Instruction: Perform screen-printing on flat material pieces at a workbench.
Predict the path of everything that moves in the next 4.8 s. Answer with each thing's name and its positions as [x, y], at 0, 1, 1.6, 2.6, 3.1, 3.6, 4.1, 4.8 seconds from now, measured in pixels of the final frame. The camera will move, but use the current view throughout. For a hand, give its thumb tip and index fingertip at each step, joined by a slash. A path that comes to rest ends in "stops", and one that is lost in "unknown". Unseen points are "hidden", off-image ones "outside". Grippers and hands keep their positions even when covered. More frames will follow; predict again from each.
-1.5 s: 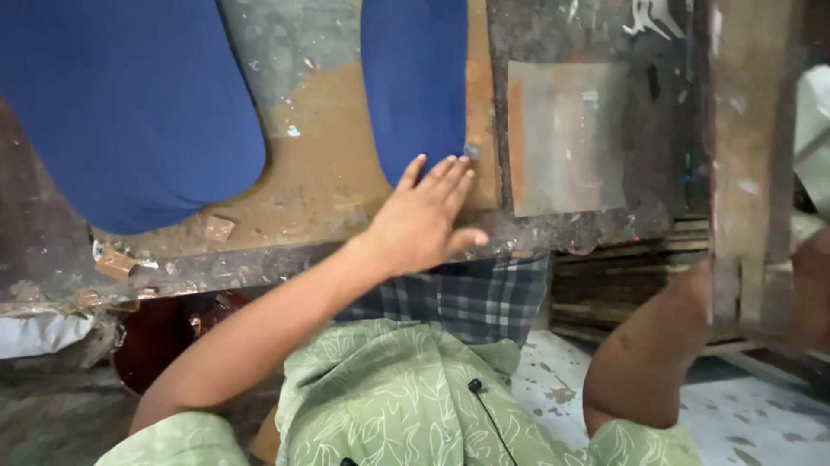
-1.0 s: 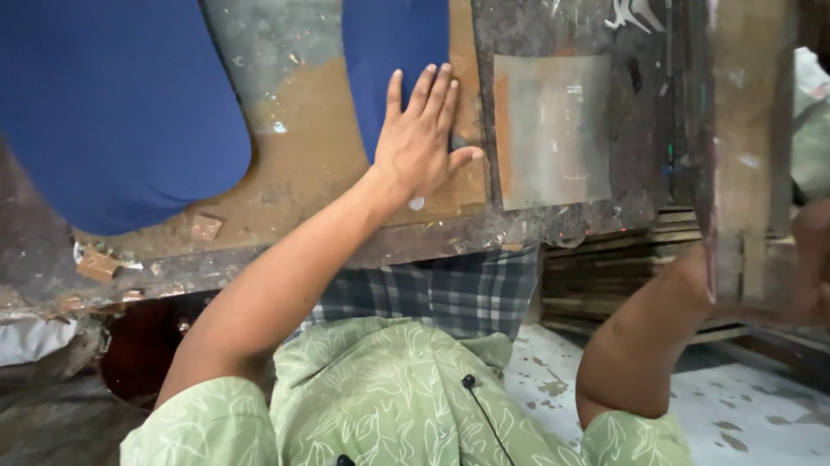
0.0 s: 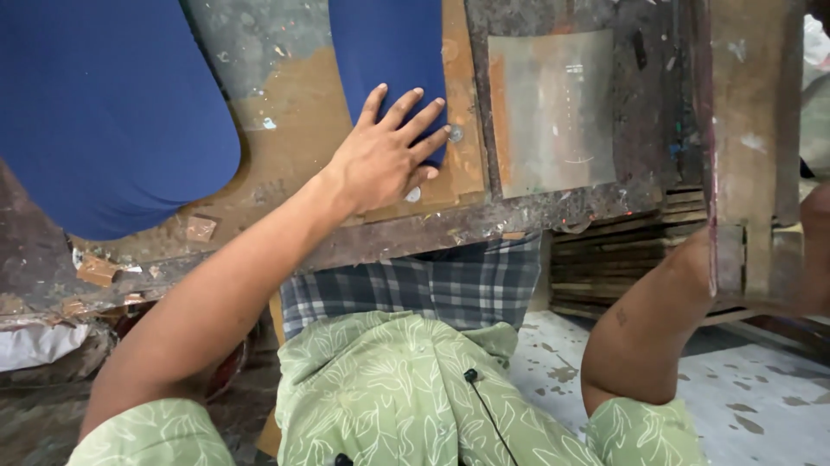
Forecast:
wooden screen-printing frame: [752, 136] [513, 63] [505, 49] hidden hidden [692, 85] [528, 56] [534, 48]
small ink-covered squeegee: [817, 97] [429, 133] [445, 148] hidden hidden [795, 61] [449, 144] [471, 148]
blue insole: hidden hidden hidden [108, 54] [413, 17] [404, 26] [376, 25] [342, 24]
left hand: [434, 172]/[444, 128] [379, 162]/[336, 114] [376, 151]/[361, 103] [263, 26]/outside [492, 134]/[467, 61] [489, 184]/[468, 102] [395, 158]/[348, 114] [405, 154]/[388, 102]
right hand: [759, 216]/[810, 207] [464, 149]/[438, 122] [458, 184]/[435, 161] unknown

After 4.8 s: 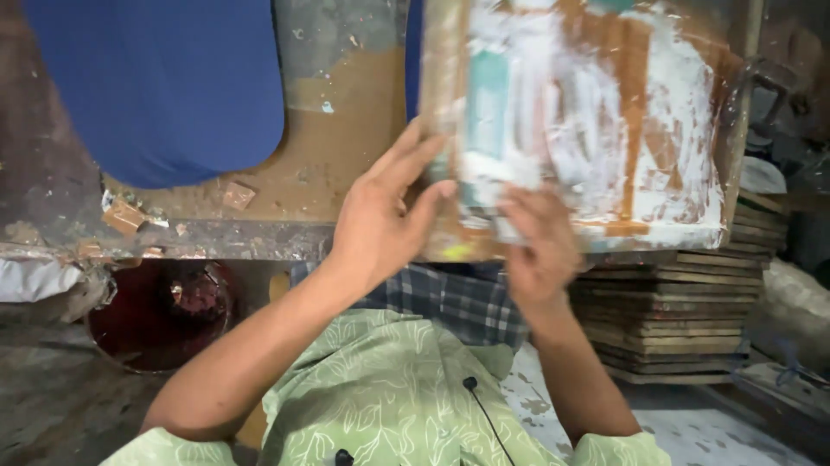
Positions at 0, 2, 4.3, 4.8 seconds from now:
wooden screen-printing frame: [586, 116] [764, 194] [772, 138] [721, 130]
small ink-covered squeegee: [506, 192] outside hidden hidden
blue insole: hidden hidden [238, 32] [478, 54]
left hand: [447, 188]/[439, 135] [524, 227]/[518, 153] [328, 93]/[273, 18] [530, 180]/[516, 109]
right hand: [519, 226]/[504, 200] outside [731, 278]/[739, 267] unknown

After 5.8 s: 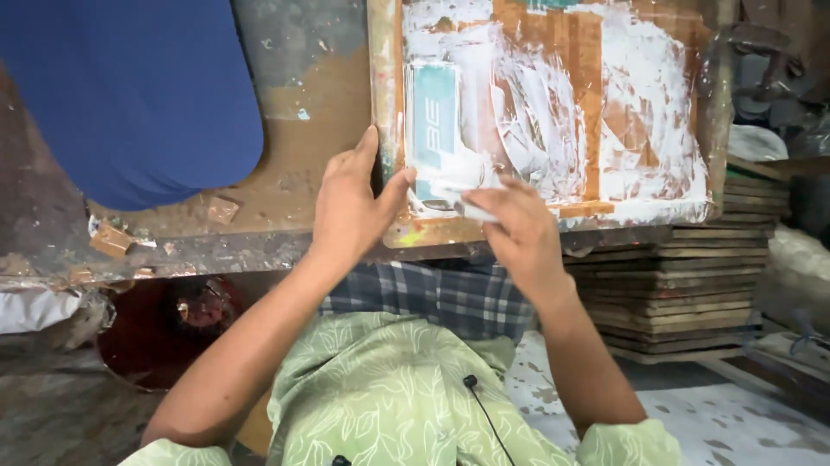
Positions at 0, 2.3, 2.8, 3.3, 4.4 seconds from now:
wooden screen-printing frame: [545, 106] hidden hidden [771, 105] [795, 188]
small ink-covered squeegee: [467, 194] hidden hidden hidden outside
blue insole: hidden hidden [147, 72] [329, 120] [458, 99]
left hand: [410, 175]/[368, 129] outside outside [416, 250]/[387, 176] [518, 195]/[503, 128]

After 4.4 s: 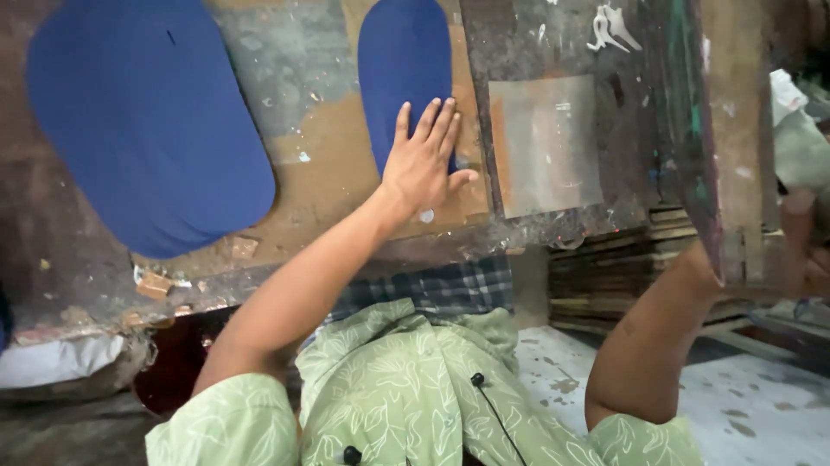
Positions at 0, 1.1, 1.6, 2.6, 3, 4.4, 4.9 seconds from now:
wooden screen-printing frame: [726, 129] [498, 121] [489, 116] [483, 99] [560, 104] [685, 144] [697, 158]
small ink-covered squeegee: [795, 136] [512, 168] [420, 175] [404, 197] [619, 131] [739, 137] [753, 134]
blue insole: [407, 91] [336, 107] hidden hidden [385, 86] hidden hidden
blue insole: hidden hidden hidden hidden hidden [380, 86] [393, 99]
left hand: [477, 173]/[455, 113] [393, 197]/[365, 145] [376, 173]/[346, 149] [372, 193]/[346, 155] [346, 86]/[330, 78] [456, 178]/[426, 116] [455, 196]/[442, 142]
right hand: [796, 207]/[789, 241] [521, 182]/[522, 165] [432, 185]/[426, 163] [427, 220]/[405, 197] [634, 191]/[656, 166] [774, 228]/[762, 246] [776, 194]/[747, 218]

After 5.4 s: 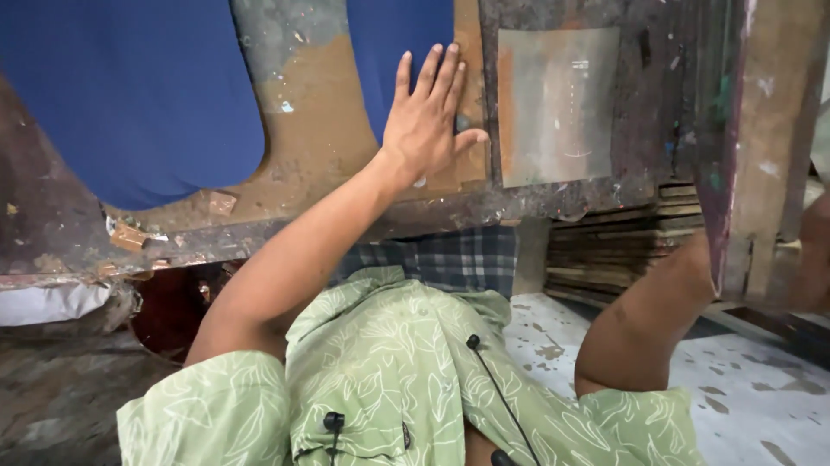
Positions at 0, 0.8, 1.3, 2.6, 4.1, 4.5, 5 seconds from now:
wooden screen-printing frame: [759, 136] [757, 123] [752, 127] [521, 58] hidden [684, 119] [707, 140]
small ink-covered squeegee: [822, 123] outside outside [416, 69] hidden [778, 126] [797, 129]
blue insole: hidden hidden hidden hidden [150, 36] [394, 25] [404, 66]
left hand: [486, 132]/[459, 60] [441, 154]/[457, 119] [442, 155]/[456, 115] [378, 144]/[348, 103] [289, 117]/[225, 51] [463, 147]/[439, 78] [474, 211]/[458, 142]
right hand: [795, 193]/outside [827, 168]/[798, 161] outside/[787, 182] [429, 98]/[410, 78] unknown

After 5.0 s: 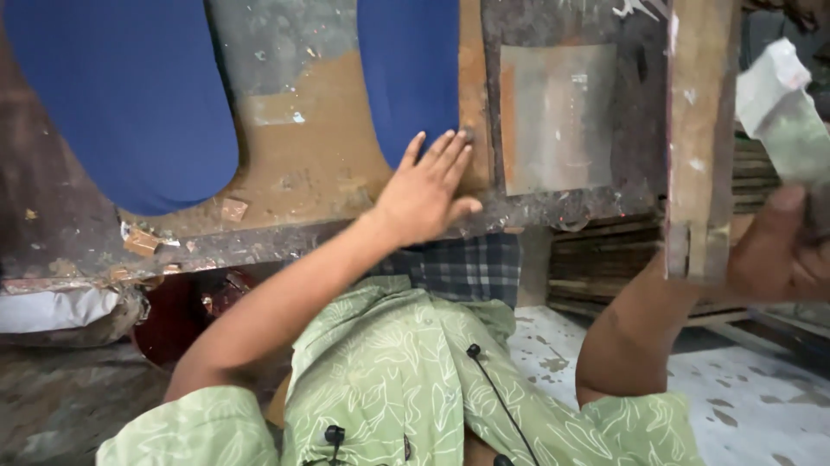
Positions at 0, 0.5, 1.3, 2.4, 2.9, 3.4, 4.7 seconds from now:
wooden screen-printing frame: [703, 129] [524, 67] [511, 53] [747, 47] [720, 118] hidden [517, 60]
small ink-covered squeegee: [787, 116] [458, 177] [426, 157] hidden [786, 120] hidden [436, 162]
blue insole: hidden hidden hidden hidden [388, 36] [404, 66] hidden
left hand: [477, 203]/[462, 137] [387, 133]/[361, 104] [388, 149]/[360, 104] unknown
right hand: [804, 180]/[764, 183] [485, 192]/[463, 162] [449, 190]/[427, 163] [825, 228]/[818, 222] [809, 201]/[764, 227] unknown

